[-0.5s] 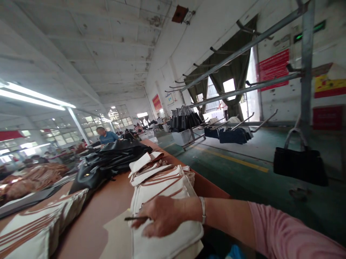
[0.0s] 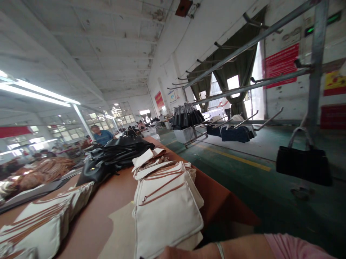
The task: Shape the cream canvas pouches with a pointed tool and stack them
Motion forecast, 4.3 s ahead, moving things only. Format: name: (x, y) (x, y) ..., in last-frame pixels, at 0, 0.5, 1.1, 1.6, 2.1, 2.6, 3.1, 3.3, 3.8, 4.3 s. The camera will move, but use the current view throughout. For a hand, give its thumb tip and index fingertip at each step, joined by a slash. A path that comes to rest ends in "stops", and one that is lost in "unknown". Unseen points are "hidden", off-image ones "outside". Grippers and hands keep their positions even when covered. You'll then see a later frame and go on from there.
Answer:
thin dark pointed tool: (152, 230) (168, 258) (171, 238) (173, 237) (168, 244) (169, 242) (178, 238) (182, 243) (181, 237) (180, 231)

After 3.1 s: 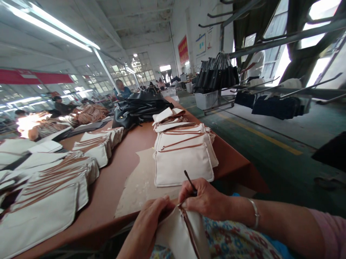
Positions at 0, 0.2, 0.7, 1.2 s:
cream canvas pouch with brown zipper: (185, 236) (185, 237) (190, 246) (190, 237)
right hand: (183, 208)/(181, 206) (184, 209)/(182, 210) (194, 222)/(189, 227) (187, 198)/(192, 210)

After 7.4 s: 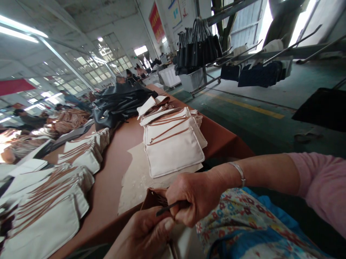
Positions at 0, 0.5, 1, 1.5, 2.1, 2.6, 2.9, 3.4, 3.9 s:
cream canvas pouch with brown zipper: (181, 243) (182, 234) (177, 230) (181, 239) (145, 217) (166, 219) (167, 220) outside (147, 257)
thin dark pointed tool: (170, 208) (174, 189) (175, 178) (169, 190) (162, 169) (159, 176) (151, 179) (131, 229) (148, 196)
left hand: (177, 219)/(176, 239) (171, 222)/(170, 236) (158, 227)/(165, 229) (170, 217)/(163, 236) (185, 207)/(190, 212) (214, 196)/(213, 212) unknown
right hand: (183, 218)/(186, 219) (177, 219)/(179, 214) (177, 202)/(180, 200) (170, 220)/(174, 216) (160, 175)/(165, 188) (158, 189)/(167, 186) (154, 200)/(157, 197) outside/(150, 234) (150, 233)/(152, 218)

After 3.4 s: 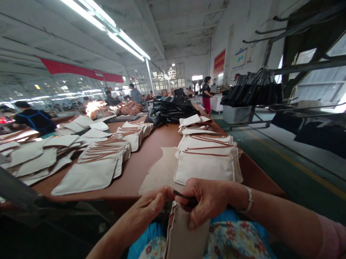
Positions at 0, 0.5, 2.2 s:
cream canvas pouch with brown zipper: (185, 234) (180, 230) (201, 225)
thin dark pointed tool: (185, 196) (190, 186) hidden
left hand: (166, 194)/(178, 204) (184, 216)/(179, 208) unknown
right hand: (192, 244)/(197, 210) (187, 213)/(185, 205) (205, 204)/(198, 206)

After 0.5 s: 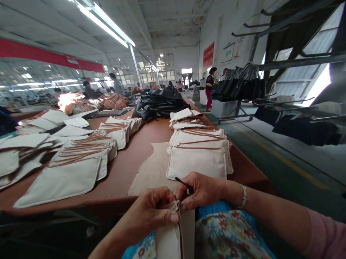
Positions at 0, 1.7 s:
cream canvas pouch with brown zipper: (176, 235) (199, 226)
right hand: (184, 215)/(181, 205) (201, 202)/(195, 205)

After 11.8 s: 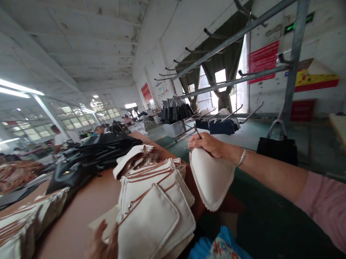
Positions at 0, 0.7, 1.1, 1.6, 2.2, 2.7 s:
cream canvas pouch with brown zipper: (212, 176) outside outside outside outside outside
thin dark pointed tool: (198, 134) outside outside outside outside outside
left hand: (122, 219)/(116, 214) outside outside outside outside outside
right hand: (190, 147)/(191, 148) outside outside outside outside outside

